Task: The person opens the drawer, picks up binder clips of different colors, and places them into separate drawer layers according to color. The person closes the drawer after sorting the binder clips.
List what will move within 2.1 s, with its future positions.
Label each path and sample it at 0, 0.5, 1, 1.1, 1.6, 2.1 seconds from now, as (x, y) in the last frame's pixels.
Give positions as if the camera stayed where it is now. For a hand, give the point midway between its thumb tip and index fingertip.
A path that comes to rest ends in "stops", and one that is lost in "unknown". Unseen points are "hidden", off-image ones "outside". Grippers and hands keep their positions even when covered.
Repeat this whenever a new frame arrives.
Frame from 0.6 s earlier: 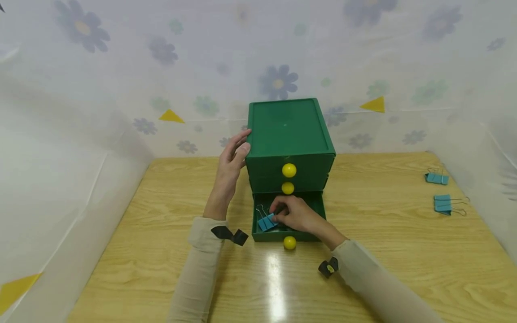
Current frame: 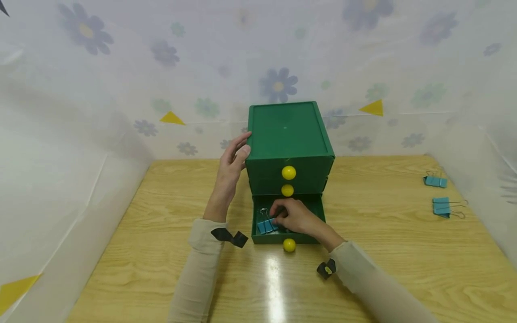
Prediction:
right hand: (275, 220) (280, 215) (295, 214) (299, 212) (316, 201) (343, 184)

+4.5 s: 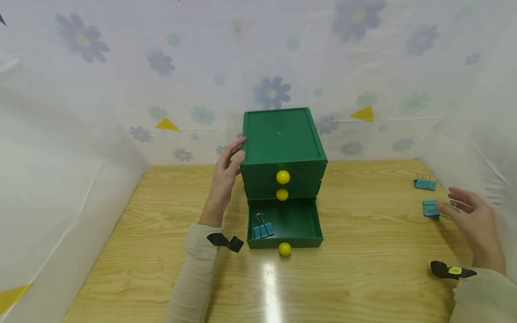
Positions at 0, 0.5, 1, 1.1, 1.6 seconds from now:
blue binder clip: (432, 208) (432, 207) (429, 207) (428, 206) (423, 199)
right hand: (444, 195) (434, 202) (433, 205) (434, 204) (426, 197)

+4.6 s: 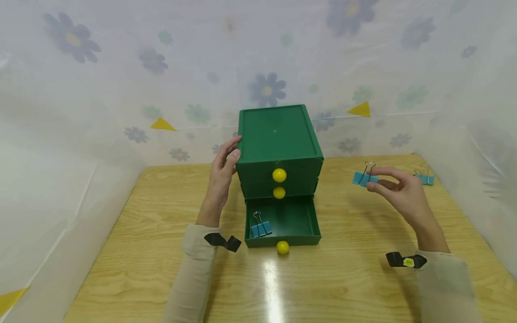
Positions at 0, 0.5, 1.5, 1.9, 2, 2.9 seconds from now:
blue binder clip: (365, 179) (356, 184) (334, 209) (326, 214) (323, 214) (295, 218)
right hand: (373, 180) (364, 184) (344, 205) (335, 209) (333, 209) (303, 217)

